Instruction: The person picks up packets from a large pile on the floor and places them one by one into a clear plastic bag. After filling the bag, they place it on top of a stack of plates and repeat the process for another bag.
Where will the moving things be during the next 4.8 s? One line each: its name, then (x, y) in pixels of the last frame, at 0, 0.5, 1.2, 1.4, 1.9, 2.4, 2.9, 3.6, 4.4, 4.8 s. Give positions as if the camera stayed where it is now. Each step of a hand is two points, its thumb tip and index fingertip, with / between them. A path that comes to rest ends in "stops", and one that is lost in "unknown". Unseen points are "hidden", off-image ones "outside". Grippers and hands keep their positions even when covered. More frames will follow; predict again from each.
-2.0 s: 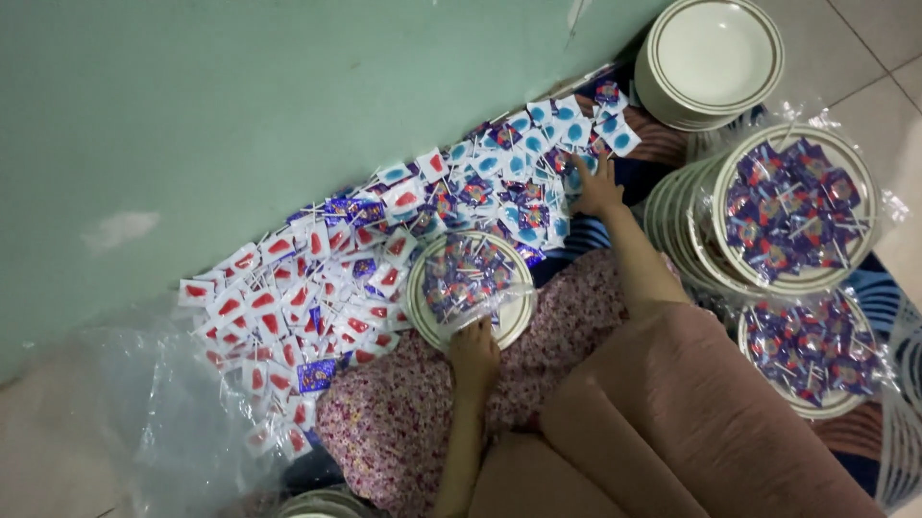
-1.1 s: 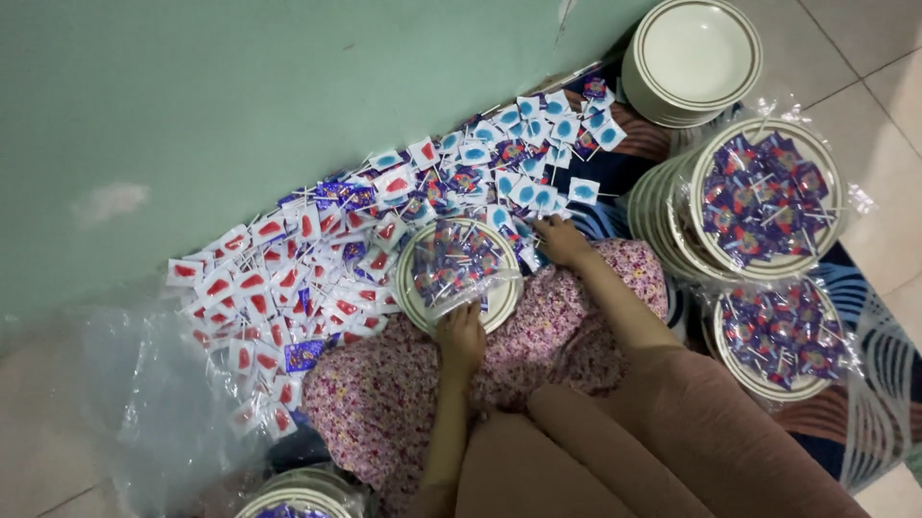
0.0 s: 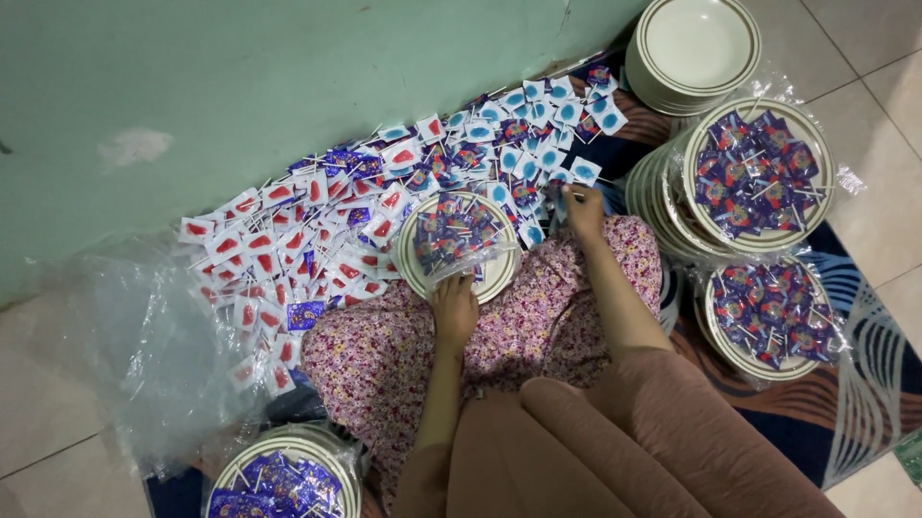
blue and purple lollipop packet: (558, 187) (554, 189) (496, 234) (495, 235) (492, 233) (474, 227) hidden hidden hidden hidden
blue and purple lollipop packet: hidden hidden (521, 219) (523, 226) (528, 228) (537, 229) (521, 217) (493, 271) (473, 274) (471, 273)
left hand: (472, 296)/(474, 278) (471, 295)/(473, 278) (510, 240)/(517, 245) (505, 258)/(500, 252) (489, 246)/(479, 236) (483, 245)/(470, 235) (467, 243)/(466, 246) (451, 306)/(449, 302) (463, 287)/(462, 278) (469, 292)/(458, 274)
right hand: (565, 183)/(565, 182) (570, 186)/(569, 187) (536, 225)/(533, 224) (538, 224)/(534, 226) (546, 226)/(542, 222) (549, 217)/(547, 207) (544, 229)/(539, 219) (504, 270)/(502, 268) (492, 274)/(485, 269) (488, 278)/(481, 261)

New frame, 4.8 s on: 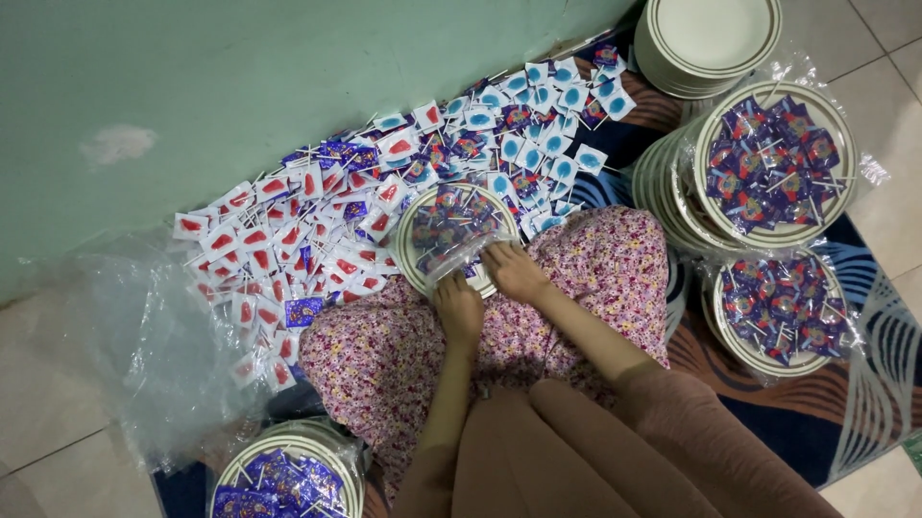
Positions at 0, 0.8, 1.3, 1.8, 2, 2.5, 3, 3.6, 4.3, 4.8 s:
blue and purple lollipop packet: hidden (559, 202) (539, 210) (535, 210) (532, 215) (514, 220) (476, 273) (475, 270) (463, 278) hidden
left hand: (468, 288)/(456, 270) (474, 287)/(467, 266) (475, 291)/(469, 269) (475, 295)/(470, 274) (475, 296)/(470, 275) (468, 288)/(469, 274) (465, 288)/(464, 276) (477, 299)/(472, 274) (482, 300)/(473, 280) (472, 292)/(461, 271)
right hand: (487, 274)/(480, 257) (555, 223)/(565, 181) (532, 230)/(542, 211) (532, 226)/(539, 222) (541, 216)/(536, 211) (537, 213)/(528, 202) (477, 281)/(481, 282) (504, 262)/(497, 257) (483, 275)/(467, 272) (479, 286)/(465, 274)

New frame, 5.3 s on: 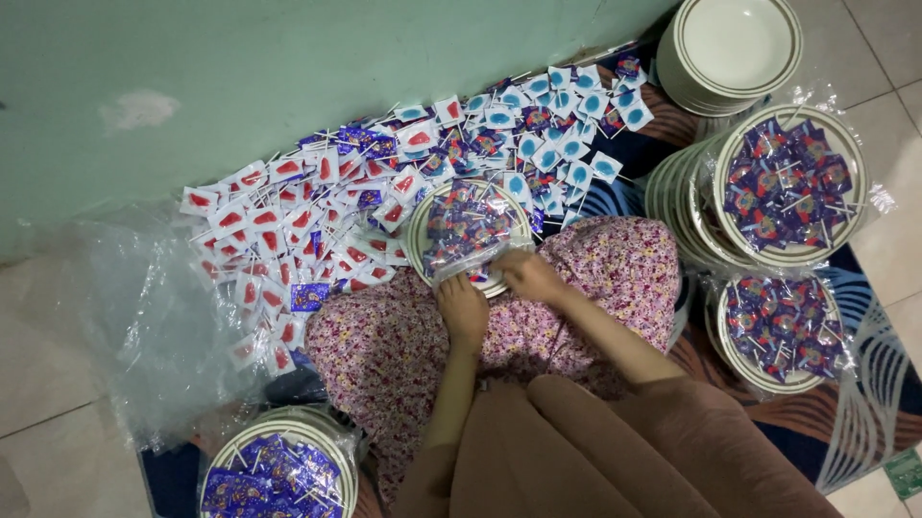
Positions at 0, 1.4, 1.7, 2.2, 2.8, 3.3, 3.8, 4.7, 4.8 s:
blue and purple lollipop packet: hidden (567, 210) (571, 210) (541, 221) (533, 215) (530, 191) (481, 266) (508, 269) (506, 267)
right hand: (502, 275)/(490, 270) (572, 197)/(573, 198) (589, 192)/(591, 194) (539, 215)/(539, 213) (537, 209)/(539, 200) (548, 207)/(541, 199) (490, 272)/(485, 264) (508, 274)/(503, 263) (503, 273)/(499, 262)

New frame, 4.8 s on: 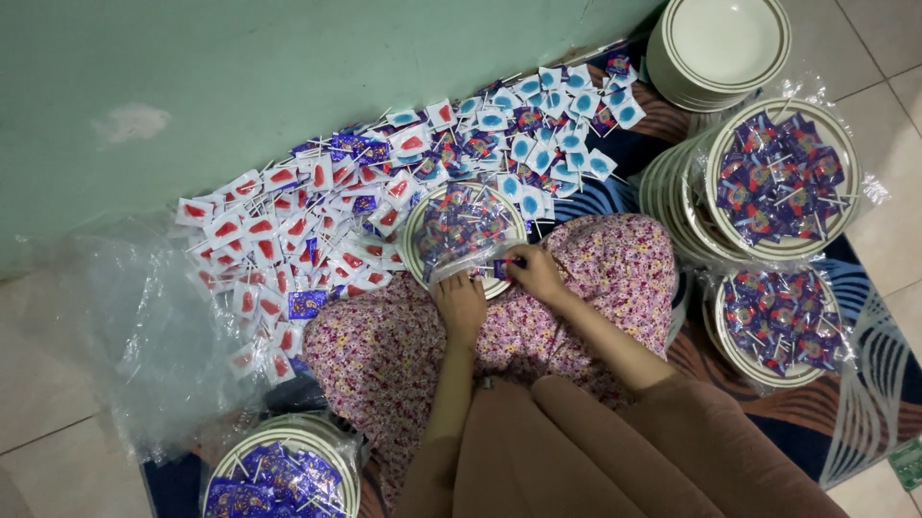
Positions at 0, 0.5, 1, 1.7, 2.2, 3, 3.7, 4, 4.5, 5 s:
blue and purple lollipop packet: (503, 268) (486, 268) (483, 269) hidden hidden hidden hidden hidden hidden hidden
blue and purple lollipop packet: hidden hidden (530, 203) (530, 203) (530, 203) (532, 207) (531, 233) (491, 278) (480, 281) (482, 278)
left hand: (479, 278)/(463, 275) (478, 291)/(471, 265) (478, 290)/(471, 263) (482, 291)/(474, 273) (481, 293)/(474, 273) (480, 297)/(473, 275) (475, 293)/(469, 277) (469, 290)/(468, 272) (469, 293)/(462, 273) (484, 290)/(472, 266)
right hand: (499, 273)/(495, 263) (489, 263)/(490, 252) (493, 266)/(489, 262) (485, 276)/(493, 257) (521, 227)/(522, 228) (539, 220)/(550, 206) (538, 227)/(536, 216) (514, 278)/(507, 270) (496, 276)/(484, 265) (490, 278)/(480, 268)

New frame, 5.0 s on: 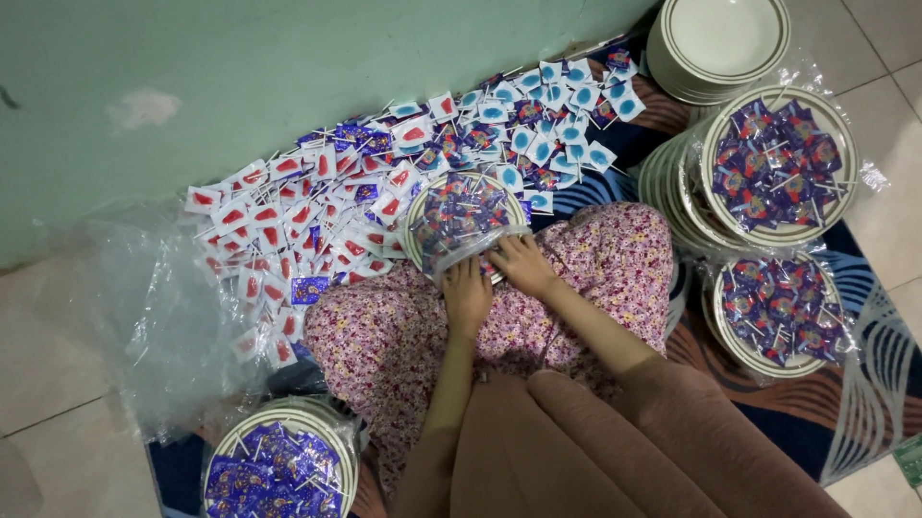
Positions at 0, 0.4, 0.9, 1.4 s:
right hand: (495, 266)/(485, 256) (488, 273)/(484, 252) (486, 268)/(485, 251) (530, 211)/(531, 207)

